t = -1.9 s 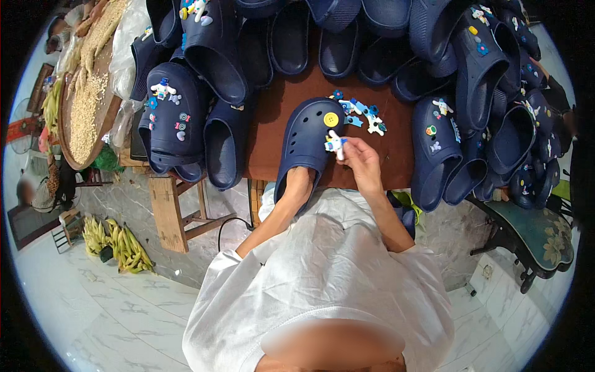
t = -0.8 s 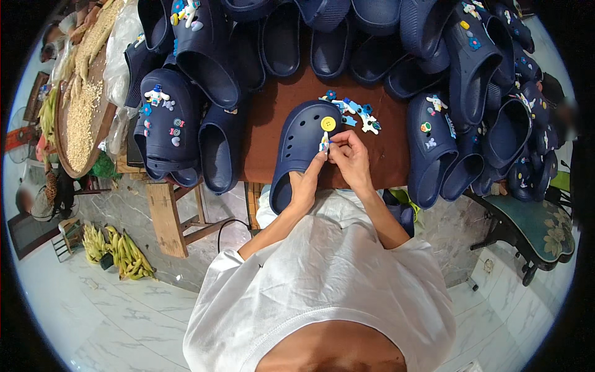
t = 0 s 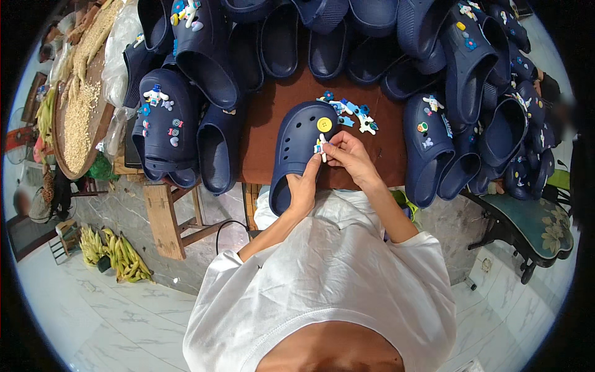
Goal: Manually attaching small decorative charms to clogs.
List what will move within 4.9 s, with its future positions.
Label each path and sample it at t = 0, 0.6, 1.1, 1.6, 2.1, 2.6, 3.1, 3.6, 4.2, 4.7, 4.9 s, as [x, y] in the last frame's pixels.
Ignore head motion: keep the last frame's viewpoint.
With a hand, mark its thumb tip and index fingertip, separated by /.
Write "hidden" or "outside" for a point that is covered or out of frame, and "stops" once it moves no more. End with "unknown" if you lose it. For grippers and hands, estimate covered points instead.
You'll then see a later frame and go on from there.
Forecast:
white cartoon character charm: [321, 147] [319, 146] [320, 146] [326, 158] [329, 160] [334, 164] stops
small green planet charm: [374, 126] [374, 126] [374, 126] [373, 126] [354, 129] [340, 138] [339, 137] [342, 139] [330, 139] [344, 140] [344, 140]
left hand: [317, 155]/[311, 146] [318, 157]/[311, 148] [294, 154]/[302, 145] [293, 156]/[299, 146] [299, 157]/[307, 145] [307, 160]/[315, 150] [308, 159]/[313, 150] [313, 161]/[312, 149] stops
right hand: [325, 144]/[329, 144] [321, 143]/[326, 144] [325, 148]/[328, 145] [373, 128]/[378, 123] [358, 130]/[360, 128] [344, 137]/[345, 132] [345, 135]/[346, 130] [348, 135]/[351, 130] [335, 136]/[340, 131] [350, 139]/[352, 133] [348, 136]/[350, 114]

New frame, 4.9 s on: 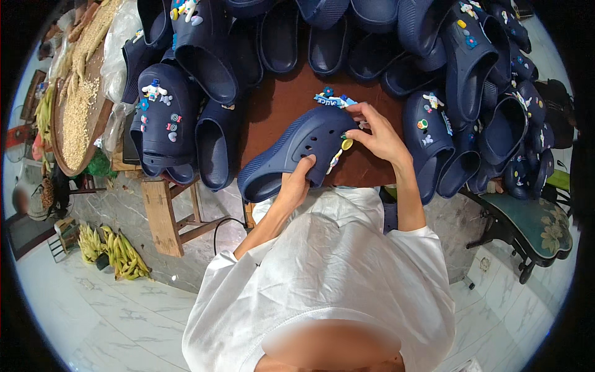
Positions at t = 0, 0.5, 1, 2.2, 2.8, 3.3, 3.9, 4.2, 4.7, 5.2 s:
navy clog with yellow button charm: [299, 151] [299, 151] [298, 148] [297, 171] [296, 173] [292, 160] [297, 163] [297, 165] [295, 169] [297, 171]
white cartoon character charm: [334, 162] [333, 163] [329, 155] [331, 165] [329, 168] [327, 171] [331, 175] [331, 177] [327, 182] [321, 181]
small green planet charm: [344, 136] [342, 136] [333, 128] [337, 144] [337, 145] [336, 145] [340, 146] [340, 150] [337, 154] [328, 153]
left hand: [312, 157]/[311, 143] [311, 158]/[309, 143] [303, 151]/[306, 142] [327, 194]/[319, 171] [321, 194]/[318, 181] [308, 190]/[305, 168] [312, 193]/[310, 168] [313, 195]/[312, 174] [302, 196]/[303, 171] [292, 184]/[296, 167]
right hand: [348, 132]/[350, 111] [344, 135]/[343, 111] [338, 127]/[340, 106] [336, 148]/[345, 140] [339, 150]/[344, 148] [339, 148]/[347, 122] [341, 147]/[343, 117] [340, 150]/[340, 122] [337, 157]/[337, 128] [333, 153]/[338, 132]

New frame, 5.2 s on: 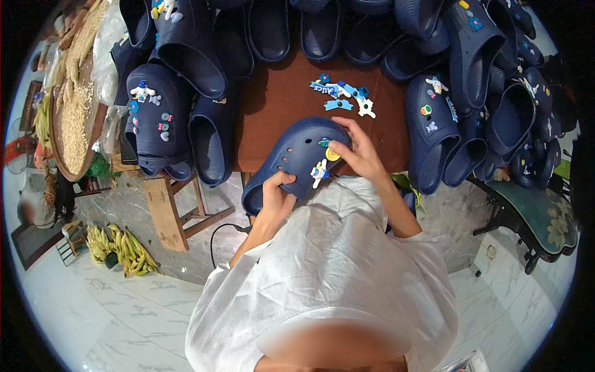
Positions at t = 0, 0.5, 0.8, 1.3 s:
white cartoon character charm: [320, 172] [323, 168] [325, 168] [333, 167]
blue flower charm: [363, 92] [363, 92] [360, 96] [332, 130]
left hand: [290, 177]/[294, 159] [294, 158]/[298, 151] [298, 157]/[303, 151] [308, 154]/[314, 148]
right hand: [332, 143]/[336, 120] [370, 96]/[372, 88] [366, 100]/[370, 94] [340, 137]/[342, 132]

